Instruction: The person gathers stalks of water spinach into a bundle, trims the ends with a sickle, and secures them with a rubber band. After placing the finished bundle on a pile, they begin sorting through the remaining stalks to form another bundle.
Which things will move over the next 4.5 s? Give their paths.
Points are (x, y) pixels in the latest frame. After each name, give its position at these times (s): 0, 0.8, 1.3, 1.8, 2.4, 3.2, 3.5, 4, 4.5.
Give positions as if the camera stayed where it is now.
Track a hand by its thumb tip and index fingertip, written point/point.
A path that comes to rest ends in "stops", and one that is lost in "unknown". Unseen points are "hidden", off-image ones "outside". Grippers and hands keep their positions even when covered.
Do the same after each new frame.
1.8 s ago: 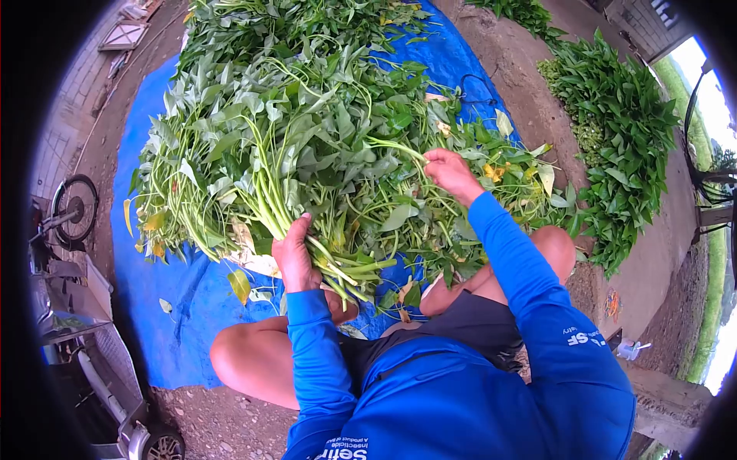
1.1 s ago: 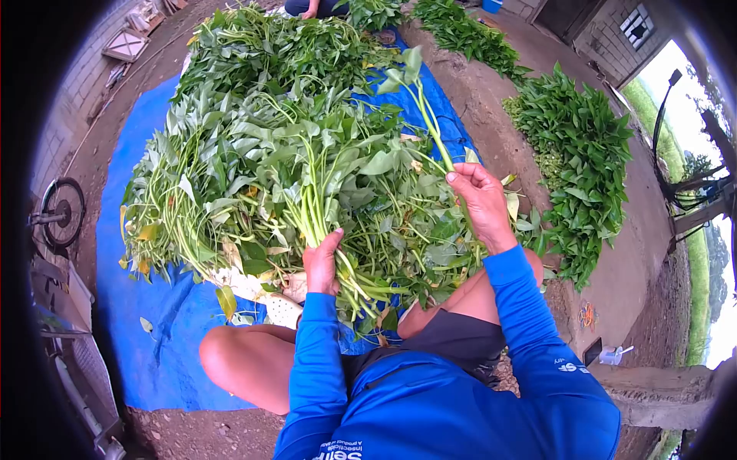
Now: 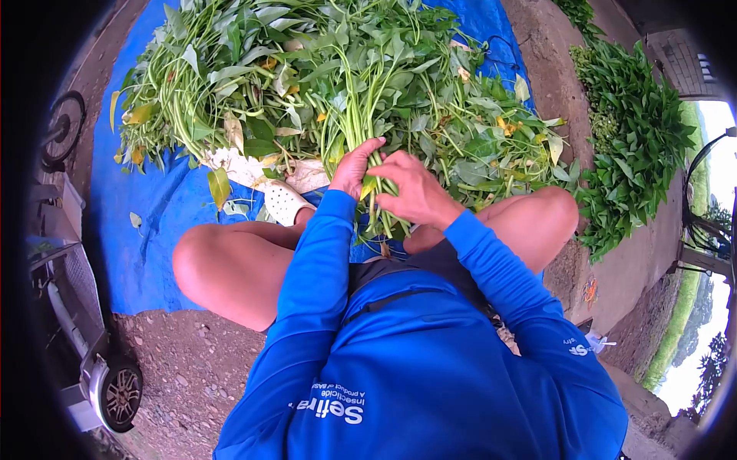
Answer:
bundle of water spinach: (359, 127) (355, 124) (351, 117) (347, 97) (317, 95) (301, 91) (325, 93) (332, 85) (329, 80)
left hand: (380, 139)/(383, 144) (376, 134)/(375, 138) (374, 127)/(370, 130) (363, 115)/(359, 122) (338, 98)/(335, 106) (325, 97)/(318, 109) (340, 103)/(335, 118) (346, 105)/(345, 118) (338, 101)/(336, 115)
right hand: (385, 193)/(376, 174) (474, 146)/(476, 130) (398, 216)/(401, 207) (433, 207)/(418, 194) (460, 262)/(464, 249) (427, 236)/(425, 231) (411, 169)/(399, 150) (397, 194)/(377, 171) (395, 192)/(385, 183)

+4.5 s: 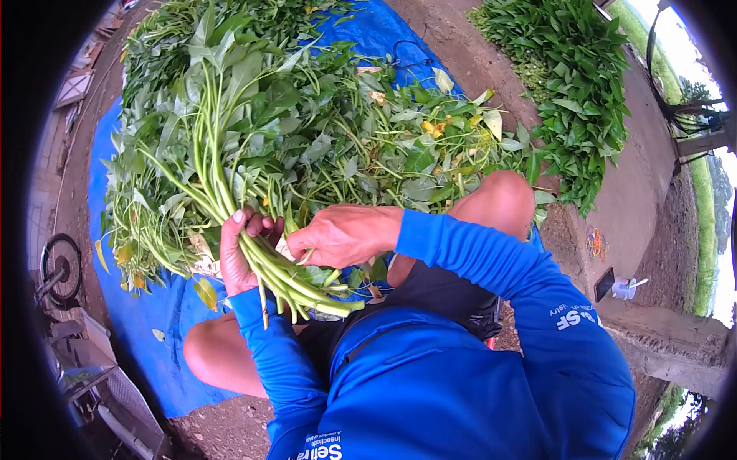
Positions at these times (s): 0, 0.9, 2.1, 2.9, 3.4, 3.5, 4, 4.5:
bundle of water spinach: (222, 198) (196, 198) (105, 290) (160, 219) (272, 193) (269, 196) (272, 199) (270, 203)
water spinach stalk with pale leaf: hidden hidden (278, 222) (363, 99) (289, 176) hidden hidden hidden
left hand: (236, 211)/(242, 220) (191, 202)/(178, 186) (110, 281)/(119, 286) (176, 218)/(184, 227) (296, 203)/(303, 203) (291, 205)/(301, 202) (291, 207)/(299, 205) (292, 209)/(299, 214)
right hand: (309, 263)/(300, 259) (447, 128)/(452, 128) (304, 250)/(309, 248) (436, 121)/(421, 115) (329, 216)/(326, 209) (326, 229)/(324, 225) (343, 201)/(343, 198) (366, 136)/(366, 130)

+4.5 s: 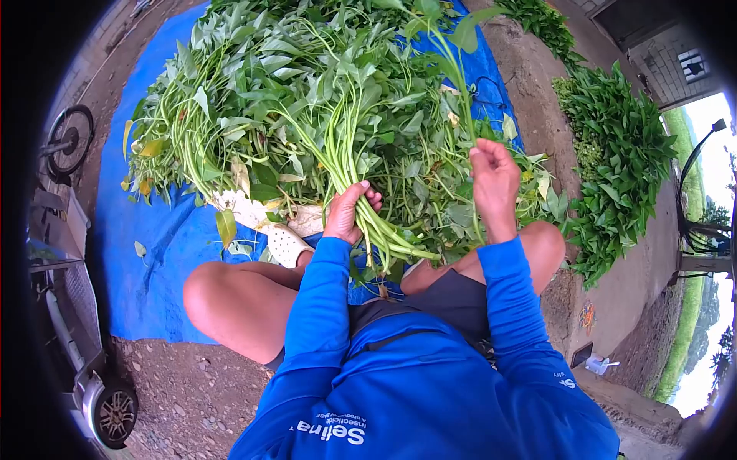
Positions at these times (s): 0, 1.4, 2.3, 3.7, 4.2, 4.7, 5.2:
bundle of water spinach: (344, 167) (352, 178) (356, 180) (330, 155) (214, 153) (225, 160) (271, 139)
water spinach stalk: (463, 92) (383, 107) hidden hidden hidden hidden hidden
forked water spinach stalk: hidden hidden hidden hidden (342, 163) (338, 165) (442, 93)
left hand: (363, 182)/(366, 189) (366, 187)/(366, 192) (364, 194)/(369, 198) (365, 180)/(359, 181) (246, 148)/(240, 156) (258, 161)/(253, 170) (305, 159)/(297, 163)
right hand: (469, 150)/(469, 145) (389, 125)/(383, 120) (365, 209)/(386, 185) (371, 160)/(391, 130) (345, 207)/(349, 206) (320, 223)/(323, 226) (460, 183)/(459, 160)

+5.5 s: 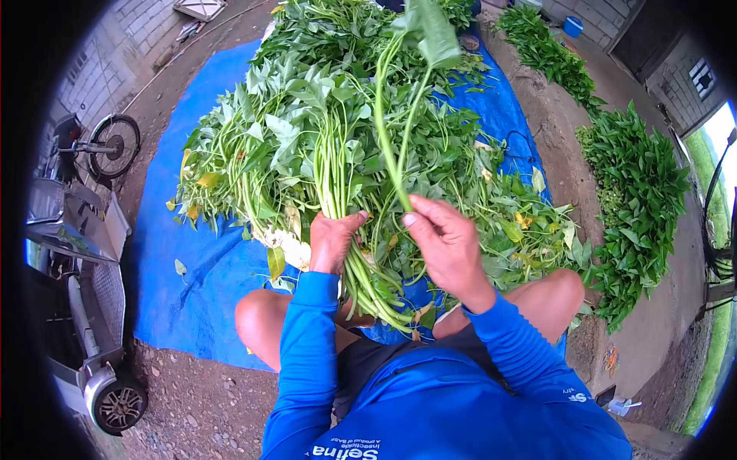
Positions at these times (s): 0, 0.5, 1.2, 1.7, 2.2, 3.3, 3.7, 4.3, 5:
bundle of water spinach: (334, 195) (321, 196) (279, 201) (297, 194) (394, 193) (304, 184) (305, 188) (359, 191) (402, 208)
forked water spinach stalk: (386, 127) (349, 198) hidden hidden hidden hidden hidden hidden hidden
water spinach stalk: hidden hidden (384, 210) (440, 205) (516, 132) hidden hidden hidden hidden
curved water spinach stalk: hidden hidden hidden hidden hidden (410, 171) (397, 168) (520, 175) (524, 188)
left hand: (364, 214)/(357, 215) (336, 198)/(347, 211) (309, 202)/(302, 209) (326, 200)/(320, 209) (422, 214)/(412, 218) (335, 200)/(327, 203) (331, 197)/(325, 201) (386, 218)/(379, 217) (420, 233)/(415, 235)
right hand: (410, 221)/(411, 201) (372, 258)/(369, 244) (372, 253)/(370, 256) (458, 239)/(452, 234) (524, 197)/(524, 183) (421, 213)/(420, 214) (409, 170)/(406, 174) (527, 178)/(513, 171) (529, 218)/(533, 208)

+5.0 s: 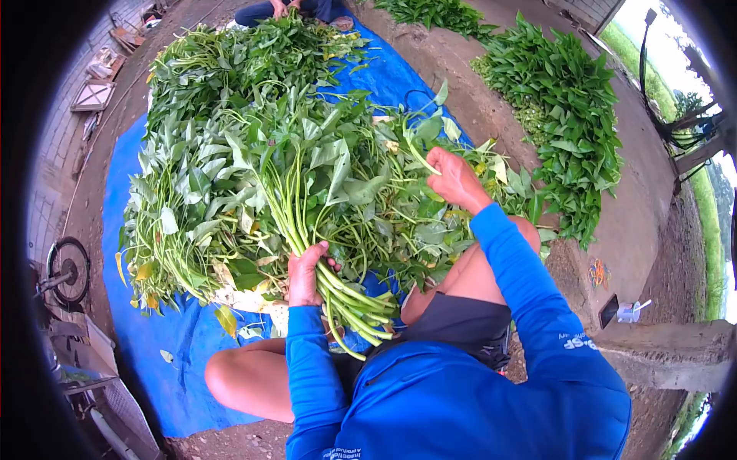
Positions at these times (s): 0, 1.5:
bundle of water spinach: (296, 228) (321, 247)
left hand: (323, 244)/(321, 247) (343, 252)/(345, 257)
right hand: (434, 178)/(435, 165) (350, 273)/(355, 279)

